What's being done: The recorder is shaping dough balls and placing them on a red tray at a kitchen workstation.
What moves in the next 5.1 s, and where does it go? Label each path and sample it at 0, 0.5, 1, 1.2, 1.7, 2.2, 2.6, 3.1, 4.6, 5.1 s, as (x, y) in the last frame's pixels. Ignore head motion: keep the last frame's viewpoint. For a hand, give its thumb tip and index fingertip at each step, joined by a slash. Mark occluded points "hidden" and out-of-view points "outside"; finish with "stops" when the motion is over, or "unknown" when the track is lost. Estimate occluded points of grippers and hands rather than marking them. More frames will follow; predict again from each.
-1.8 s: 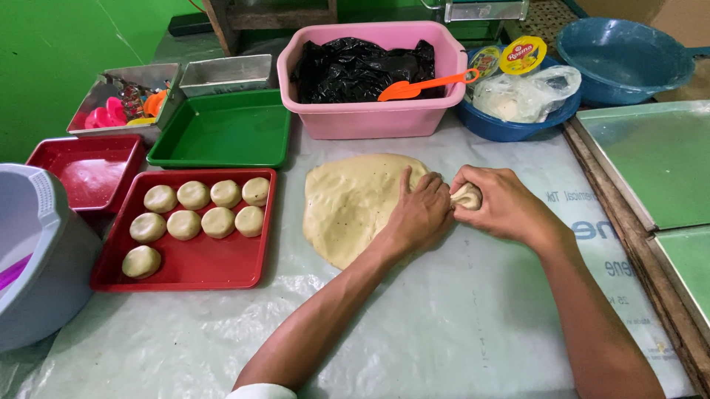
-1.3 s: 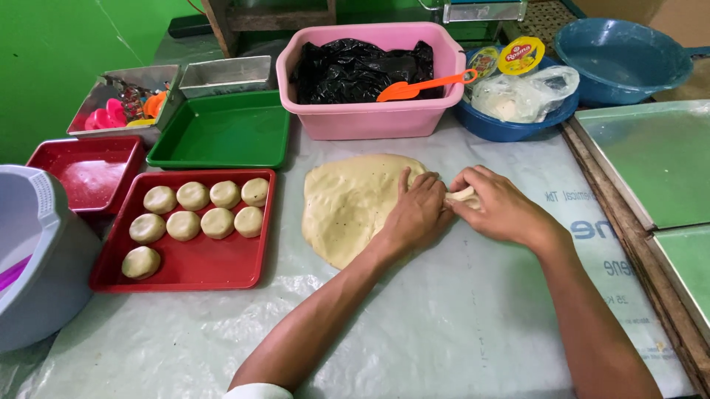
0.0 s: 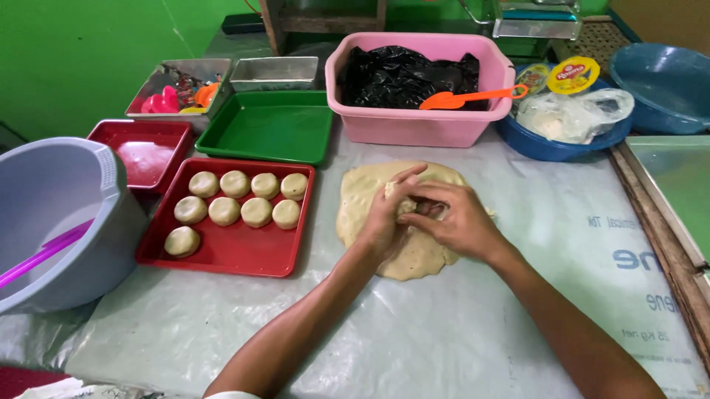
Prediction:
small dough ball: (402, 201) (409, 198) (417, 214) (418, 219) (417, 219) (414, 217) (418, 210) (418, 209) (407, 207) (412, 195)
small dough scrap: hidden hidden (474, 216) (474, 215) (472, 213) (451, 193) hidden hidden hidden hidden
left hand: (413, 178)/(424, 165) (437, 194)/(434, 199) (424, 193)/(440, 207) (425, 203)/(440, 203) (423, 203)/(440, 203) (416, 183)/(441, 201) (437, 201)/(441, 195) (421, 192)/(434, 198) (424, 196)/(411, 215) (430, 200)/(429, 178)
right hand: (401, 221)/(402, 194) (485, 203)/(488, 187) (469, 226)/(479, 224) (470, 218)/(478, 221) (466, 220)/(468, 217) (449, 217)/(442, 189) (433, 213)/(432, 182) (447, 201)/(441, 185) (448, 205)/(438, 194) (468, 219)/(472, 206)

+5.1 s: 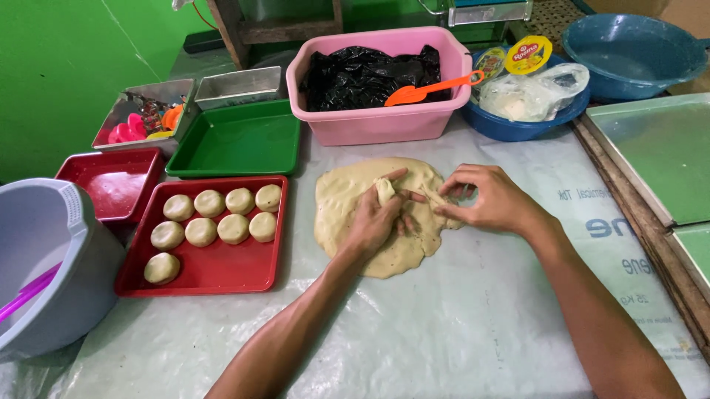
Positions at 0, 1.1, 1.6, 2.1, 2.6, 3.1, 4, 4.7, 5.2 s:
small dough ball: (386, 192) (391, 212) (387, 206) (388, 204) (390, 203) (394, 204) (386, 200) (384, 201) (384, 206)
left hand: (404, 194)/(402, 173) (404, 193)/(415, 193) (403, 179)/(415, 196) (407, 195)/(408, 222) (396, 182)/(401, 215) (404, 191)/(419, 200) (411, 184)/(407, 215) (409, 186)/(404, 219) (400, 189)/(393, 216)
right hand: (441, 208)/(445, 195) (440, 175)/(438, 160) (410, 203)/(400, 198) (421, 202)/(409, 186) (416, 202)/(410, 189) (416, 203)/(410, 186) (425, 217)/(408, 191) (417, 213)/(410, 192) (415, 218)/(407, 194)

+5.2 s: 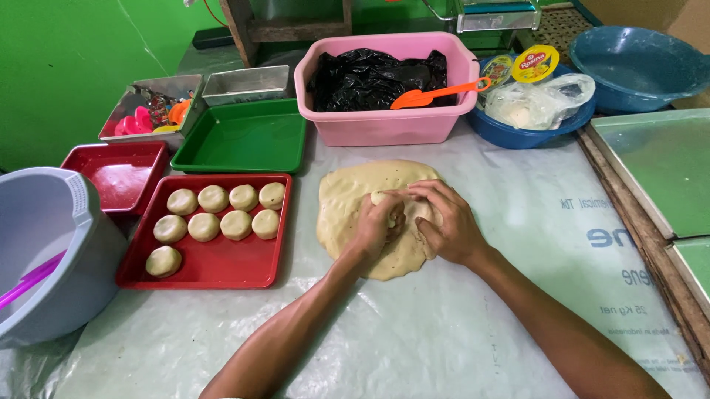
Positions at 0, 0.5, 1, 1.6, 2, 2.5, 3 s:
left hand: (401, 189)/(393, 216) (374, 179)/(429, 189) (392, 182)/(425, 190) (379, 180)/(408, 175) (414, 202)/(425, 194) (402, 180)/(396, 205) (407, 182)/(400, 223)
right hand: (415, 218)/(408, 194) (397, 218)/(396, 191) (453, 166)/(470, 213) (402, 213)/(389, 196) (393, 218)/(409, 171) (410, 214)/(411, 171) (410, 211)/(408, 178)

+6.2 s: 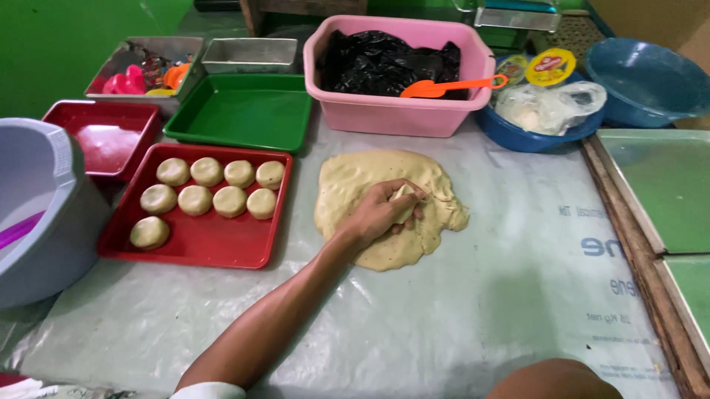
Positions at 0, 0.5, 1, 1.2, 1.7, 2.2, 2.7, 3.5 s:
small dough ball: (403, 196) (404, 203) (407, 209) (403, 201) (394, 180) hidden hidden hidden
left hand: (419, 196)/(423, 199) (421, 197)/(424, 202) (409, 177)/(427, 211) (390, 223)/(407, 203) (364, 144)/(402, 163) (366, 147)/(409, 155) (348, 146)/(392, 146) (406, 164)/(396, 194)

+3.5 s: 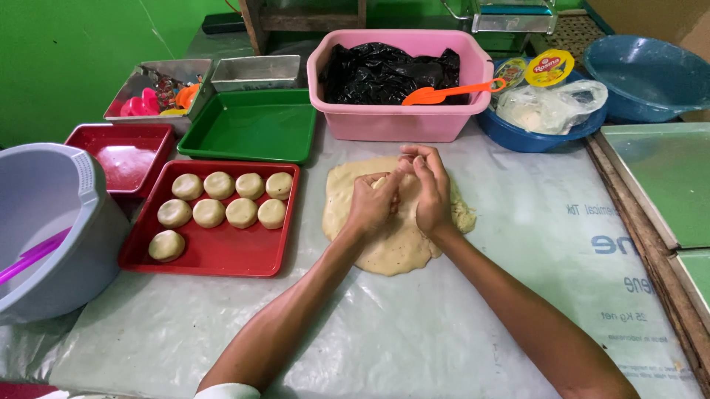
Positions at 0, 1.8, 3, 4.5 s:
left hand: (403, 167)/(395, 196) (392, 193)/(375, 132) (407, 189)/(383, 111) (422, 216)/(409, 139)
right hand: (419, 159)/(405, 146) (406, 206)/(393, 138) (419, 161)/(385, 182) (423, 146)/(403, 136)

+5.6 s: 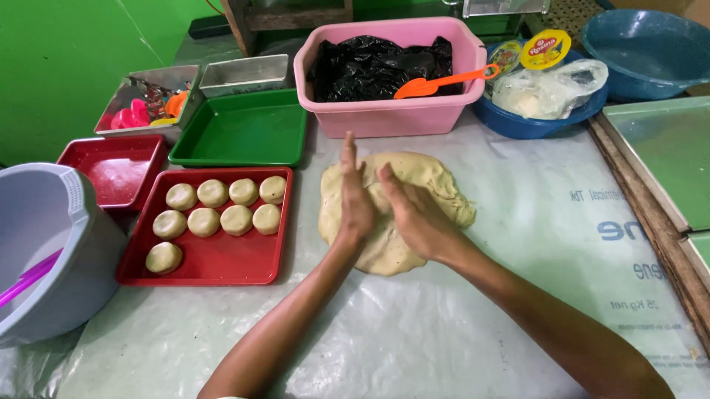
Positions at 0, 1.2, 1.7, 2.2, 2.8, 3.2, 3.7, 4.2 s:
small dough ball: (378, 197) (377, 183) (390, 181) (397, 187) (400, 197) (402, 192) (401, 200) (404, 192)
left hand: (346, 158)/(349, 131) (372, 145)/(393, 187) (401, 174)/(386, 155) (409, 192)/(391, 155) (406, 186)/(391, 151) (412, 195)/(392, 153) (405, 185)/(396, 156) (408, 197)/(394, 154)
right hand: (391, 168)/(373, 171) (389, 204)/(376, 167) (381, 201)/(387, 171) (387, 201)/(383, 178) (385, 208)/(377, 186) (391, 203)/(386, 187) (379, 212)/(383, 194) (388, 207)/(386, 186)

